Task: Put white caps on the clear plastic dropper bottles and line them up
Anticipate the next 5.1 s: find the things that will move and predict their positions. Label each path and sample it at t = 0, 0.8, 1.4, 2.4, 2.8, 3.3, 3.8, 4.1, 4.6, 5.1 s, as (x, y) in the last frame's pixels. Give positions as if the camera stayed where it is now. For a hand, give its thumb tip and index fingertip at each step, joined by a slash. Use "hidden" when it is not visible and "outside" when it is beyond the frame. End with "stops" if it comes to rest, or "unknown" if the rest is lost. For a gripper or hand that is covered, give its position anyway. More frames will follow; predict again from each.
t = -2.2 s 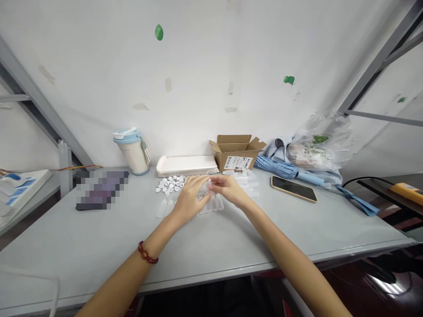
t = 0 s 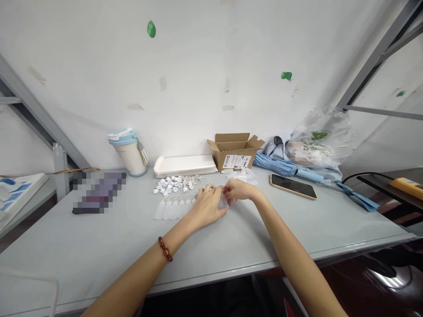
clear plastic dropper bottle: hidden hidden hidden (235, 178) (234, 175) (226, 177) (222, 179) (212, 182) (204, 184) (203, 185)
small white dropper cap: hidden hidden hidden hidden hidden hidden (190, 177) (195, 178) (197, 182) (198, 181)
left hand: (225, 207)/(226, 194) (226, 202)/(223, 192) (182, 181)/(188, 180) (182, 176)/(188, 166) (182, 178)/(188, 169) (183, 181)/(188, 169) (191, 180)/(194, 174) (196, 178)/(194, 178) (198, 181)/(197, 180) (199, 182)/(200, 182)
right hand: (226, 198)/(225, 201) (224, 197)/(225, 201) (228, 182)/(229, 189) (242, 180)/(234, 173) (237, 177)/(231, 170) (226, 178)/(221, 173) (219, 181)/(216, 176) (210, 185)/(209, 180) (204, 189)/(200, 183) (204, 189)/(199, 181)

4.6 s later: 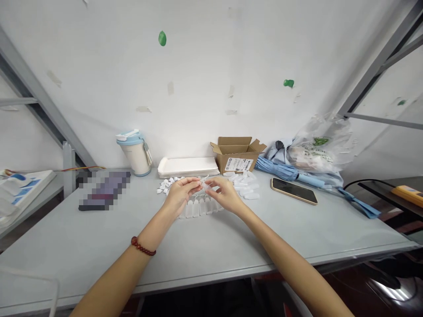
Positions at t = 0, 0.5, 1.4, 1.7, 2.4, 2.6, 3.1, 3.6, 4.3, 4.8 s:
clear plastic dropper bottle: (207, 186) (206, 186) (208, 185) (224, 186) (232, 200) (232, 199) (230, 201) (230, 201) (225, 203) (224, 203)
left hand: (201, 183)/(200, 181) (202, 183)/(203, 184) (207, 185)/(208, 185) (198, 183)/(199, 185) (170, 201)/(156, 204) (171, 207)/(156, 209) (171, 208)/(157, 211) (172, 207)/(158, 209) (184, 216)/(175, 185) (185, 216)/(175, 184)
right hand: (207, 190)/(203, 185) (207, 190)/(202, 182) (207, 186)/(207, 185) (222, 186)/(222, 187) (231, 197)/(234, 200) (229, 196)/(233, 200) (226, 198)/(231, 202) (225, 198)/(232, 202) (212, 220)/(222, 185) (211, 219)/(221, 185)

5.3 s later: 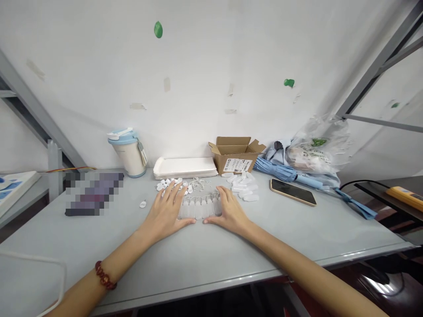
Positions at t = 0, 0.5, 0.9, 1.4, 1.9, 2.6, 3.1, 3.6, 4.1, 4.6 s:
clear plastic dropper bottle: hidden hidden hidden hidden hidden (224, 177) (215, 185) (207, 191) stops
small white dropper cap: hidden hidden hidden hidden hidden (189, 168) (197, 175) (203, 184) stops
left hand: (195, 219)/(187, 187) (193, 218)/(186, 186) (194, 217)/(186, 187) (186, 183)/(194, 183) (188, 185)/(195, 185) (180, 182)/(189, 167) (194, 181)/(198, 174) (202, 186)/(204, 183) (203, 187)/(201, 184) (203, 190)/(201, 184)
right hand: (204, 223)/(214, 186) (202, 222)/(212, 187) (202, 221)/(212, 187) (226, 175)/(224, 172) (230, 178)/(224, 173) (231, 180)/(222, 175) (213, 187)/(209, 180) (207, 195)/(202, 187) stops

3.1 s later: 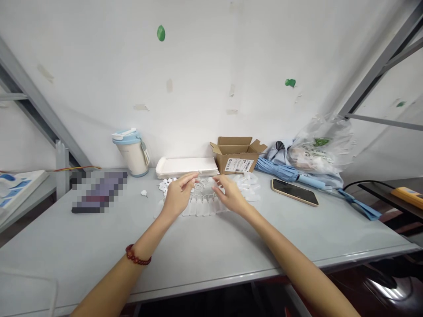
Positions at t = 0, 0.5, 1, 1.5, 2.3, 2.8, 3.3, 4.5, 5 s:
clear plastic dropper bottle: (216, 184) (208, 190) (207, 189) (205, 192) (205, 196) (161, 233) (152, 239) stops
small white dropper cap: (199, 174) (204, 183) (203, 183) (202, 185) hidden hidden hidden hidden hidden
left hand: (195, 180)/(199, 174) (203, 185)/(205, 182) (205, 186)/(203, 183) (205, 189)/(202, 184) (208, 202)/(211, 189) (160, 242)/(164, 222) (148, 247)/(159, 227) (181, 187)/(191, 190) (175, 190)/(191, 184)
right hand: (214, 186)/(211, 180) (208, 194)/(204, 186) (208, 194)/(204, 182) (207, 195)/(203, 185) (205, 193)/(204, 190) (199, 205)/(198, 208) (202, 200)/(201, 203) (236, 180)/(230, 178) (242, 176)/(236, 174)

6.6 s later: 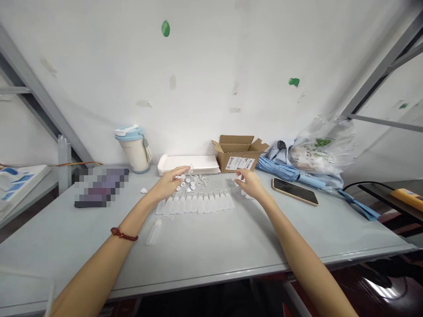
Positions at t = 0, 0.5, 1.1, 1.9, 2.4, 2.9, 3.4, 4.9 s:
clear plastic dropper bottle: (239, 179) (236, 178) (235, 178) (209, 186) (206, 186) (207, 187) (205, 191) (207, 193)
small white dropper cap: hidden hidden (183, 179) (197, 182) (198, 183) (200, 184) (202, 184) hidden
left hand: (185, 179)/(192, 169) (188, 176)/(188, 173) (181, 187)/(186, 189) (197, 181)/(196, 180) (199, 182)/(199, 182) (202, 181)/(203, 185) (204, 187)/(208, 185) (210, 202)/(214, 188)
right hand: (237, 180)/(234, 174) (231, 178)/(227, 172) (230, 178)/(229, 174) (213, 188)/(216, 183) (211, 189)/(214, 185) (210, 191)/(214, 188) (205, 196)/(204, 185) (207, 192)/(208, 188)

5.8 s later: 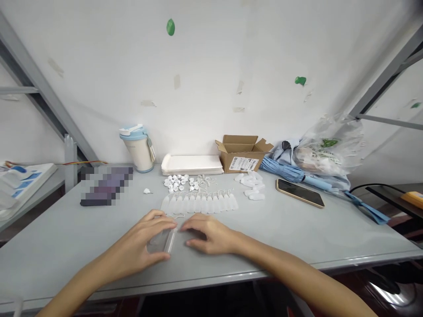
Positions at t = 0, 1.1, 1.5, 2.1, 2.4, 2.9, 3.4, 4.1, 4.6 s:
clear plastic dropper bottle: hidden hidden hidden hidden hidden hidden (238, 178) (212, 192) (211, 193)
small white dropper cap: hidden hidden hidden hidden hidden hidden (194, 178) (200, 184) (201, 186)
left hand: (167, 252)/(178, 228) (162, 244)/(172, 221) (184, 215)/(188, 206) (191, 188)/(201, 191) (189, 192)/(203, 191) (189, 188)/(203, 183) (195, 179)/(196, 178) (201, 182)/(200, 186) (204, 185)/(201, 189)
right hand: (187, 245)/(178, 233) (185, 262)/(173, 238) (191, 234)/(183, 222) (240, 175)/(235, 174) (245, 174)/(240, 173) (238, 179)/(236, 174) (237, 180)/(234, 177) (211, 193)/(213, 192) (211, 194)/(213, 194)

